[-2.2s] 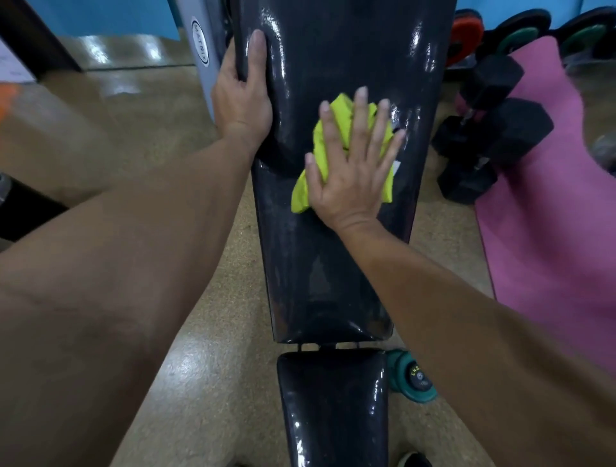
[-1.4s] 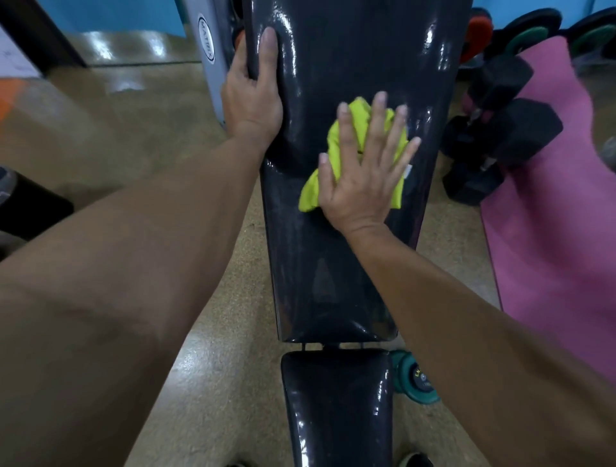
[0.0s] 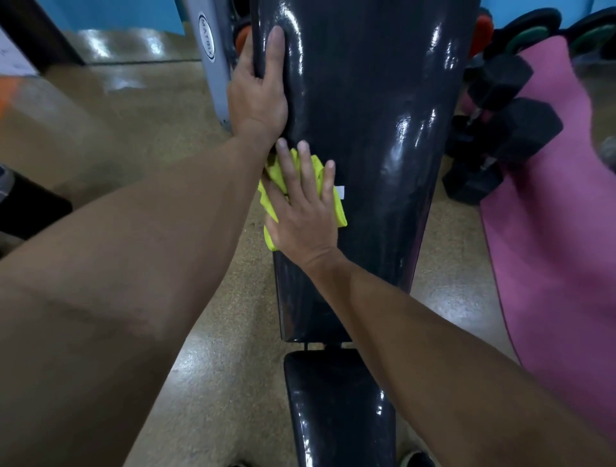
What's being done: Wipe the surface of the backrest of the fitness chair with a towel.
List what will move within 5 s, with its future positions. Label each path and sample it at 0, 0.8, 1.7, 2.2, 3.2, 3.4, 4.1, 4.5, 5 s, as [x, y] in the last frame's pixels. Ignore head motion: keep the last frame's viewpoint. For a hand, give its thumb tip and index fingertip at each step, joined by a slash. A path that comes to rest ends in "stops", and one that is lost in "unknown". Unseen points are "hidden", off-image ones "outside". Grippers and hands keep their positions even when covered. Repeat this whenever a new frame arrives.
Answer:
yellow-green towel: [300, 195] [376, 195] [368, 202] [368, 204] [396, 186] [375, 210] [390, 199] [387, 200] [377, 217]
left hand: [271, 35]/[272, 39] [291, 73]/[244, 44] [287, 87]/[256, 68] [286, 87]/[258, 73] [286, 89]/[253, 74] [285, 91]/[253, 73] [280, 96]/[252, 81] [279, 97]/[253, 83] [279, 139]/[273, 133]
right hand: [277, 201]/[270, 177] [351, 188]/[371, 151] [336, 197]/[354, 156] [339, 200]/[360, 161] [377, 180]/[407, 150] [354, 207]/[379, 175] [374, 190]/[406, 163] [375, 193]/[406, 164] [357, 212]/[380, 179]

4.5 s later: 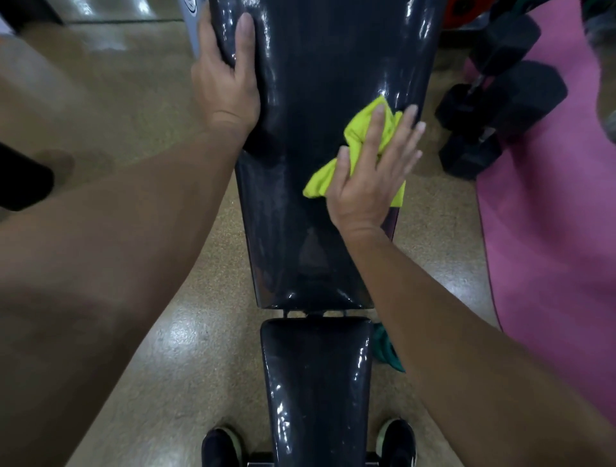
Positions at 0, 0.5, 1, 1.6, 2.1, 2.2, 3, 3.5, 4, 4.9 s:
yellow-green towel: [362, 152] [351, 171] [346, 183] [376, 182] [368, 180] [339, 173] [330, 192] [300, 200] [287, 210] [288, 246]
left hand: [237, 24]/[212, 11] [241, 79]/[238, 75] [240, 80]/[238, 78] [238, 79]/[238, 83] [240, 80]/[239, 87] [240, 81]/[241, 87] [237, 83]/[233, 81] [237, 81]/[240, 82] stops
right hand: [348, 143]/[383, 111] [329, 165]/[355, 129] [325, 178]/[346, 144] [364, 175]/[397, 147] [356, 173]/[388, 144] [321, 164]/[349, 131] [311, 185]/[327, 150] [283, 196]/[295, 161] [263, 205]/[264, 175] [270, 250]/[260, 220]

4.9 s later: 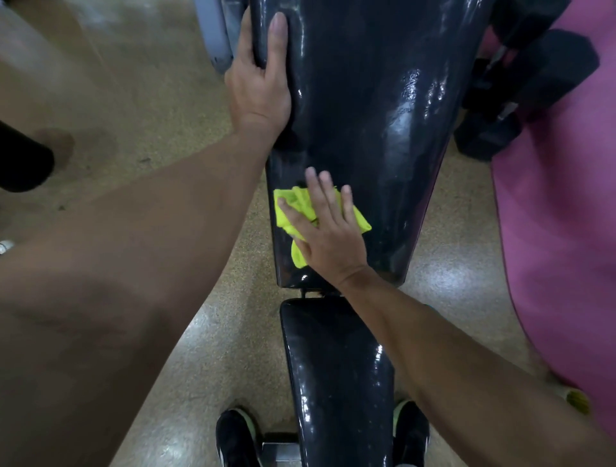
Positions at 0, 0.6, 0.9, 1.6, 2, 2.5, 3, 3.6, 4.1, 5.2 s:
yellow-green towel: [316, 220] [366, 182] [360, 204] [386, 192] [394, 197] [390, 188] [380, 176] [382, 208] [400, 201] [370, 220]
left hand: [273, 24]/[270, 29] [272, 105]/[282, 109] [271, 104]/[284, 109] [271, 101]/[283, 106] [269, 103]/[281, 107] [268, 104]/[280, 112] [269, 103]/[284, 111] [269, 103]/[283, 113] [268, 105]/[282, 115] [271, 117]/[289, 121]
right hand: [296, 224]/[287, 191] [342, 176]/[363, 139] [336, 198]/[352, 163] [369, 183]/[395, 151] [381, 188]/[409, 157] [375, 179]/[403, 149] [363, 170]/[391, 138] [366, 202]/[385, 170] [388, 193]/[417, 164] [356, 215]/[375, 184]

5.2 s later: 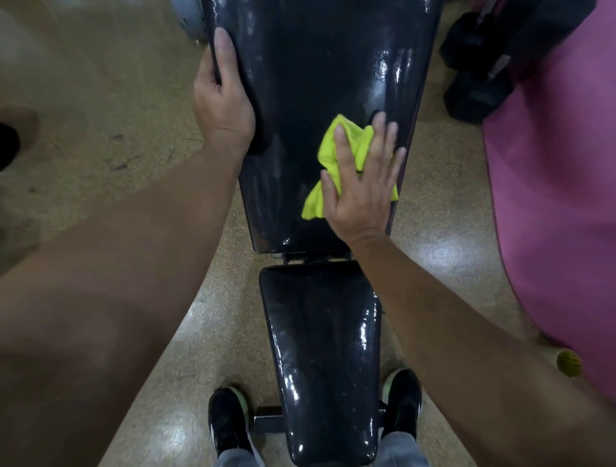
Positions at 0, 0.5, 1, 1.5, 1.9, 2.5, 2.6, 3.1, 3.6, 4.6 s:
yellow-green towel: [346, 168] [349, 170] [334, 168] [312, 162] [297, 177] [273, 210] [282, 212] [295, 217] [366, 203] [363, 196]
left hand: [222, 41]/[248, 53] [221, 38]/[245, 53] [221, 49]/[241, 49] [222, 53]/[244, 53] [227, 61]/[238, 58] [227, 50]/[240, 57] [225, 55]/[239, 61] [234, 86]/[247, 80] [231, 90]/[246, 87] [231, 97]/[253, 99]
right hand: [330, 163]/[350, 126] [330, 162]/[350, 126] [317, 160]/[334, 124] [291, 156]/[307, 119] [278, 172]/[285, 136] [254, 212]/[239, 181] [268, 212]/[252, 182] [278, 225]/[261, 191] [351, 198]/[378, 170] [350, 188]/[380, 165]

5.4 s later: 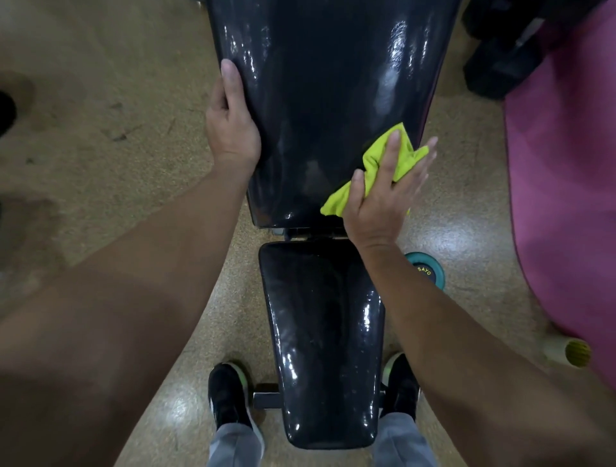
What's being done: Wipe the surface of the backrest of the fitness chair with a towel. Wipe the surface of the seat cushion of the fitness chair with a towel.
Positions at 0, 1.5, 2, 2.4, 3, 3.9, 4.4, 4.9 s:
yellow-green towel: [379, 171] [391, 197] [372, 205] [338, 194] [286, 210] [327, 217] [392, 238] [370, 261]
left hand: [228, 68]/[257, 71] [224, 102]/[245, 100] [227, 101]/[256, 108] [226, 101]/[253, 110] [226, 100]/[252, 106] [224, 102]/[247, 107] [229, 113]/[257, 118] [242, 208]/[257, 215]
right hand: [362, 166]/[398, 137] [373, 191]/[405, 161] [365, 191]/[401, 189] [316, 198]/[337, 165] [278, 227]/[253, 197] [323, 236]/[296, 223] [387, 258]/[379, 232] [359, 236]/[356, 223]

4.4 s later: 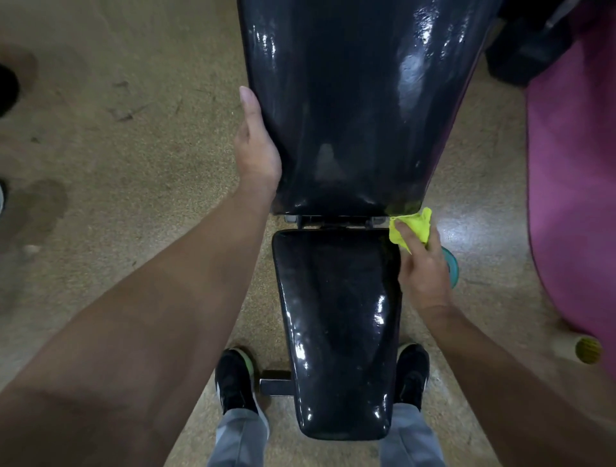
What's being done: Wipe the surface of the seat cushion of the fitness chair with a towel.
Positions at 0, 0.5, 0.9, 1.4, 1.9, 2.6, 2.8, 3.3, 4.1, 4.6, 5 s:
yellow-green towel: [410, 229] [387, 252] [375, 256] [381, 264] [378, 260] [378, 261] [367, 263] [373, 260] [340, 260] [317, 257] [316, 266]
left hand: [247, 89]/[275, 97] [255, 193]/[269, 201] [276, 219]/[282, 228] [276, 219]/[284, 235] [276, 221]/[286, 236] [275, 221]/[285, 233] [275, 222]/[288, 238] [274, 221]/[284, 231] [278, 225]/[290, 233] [279, 232]/[295, 240] [281, 232]/[294, 240]
right hand: [403, 250]/[397, 222] [377, 226]/[373, 212] [380, 241]/[385, 238] [377, 238]/[377, 233] [366, 235]/[377, 227] [363, 239]/[377, 226] [343, 250]/[350, 229] [351, 243]/[360, 228] [311, 245]/[317, 226] [288, 240]/[295, 220] [287, 254]/[294, 226]

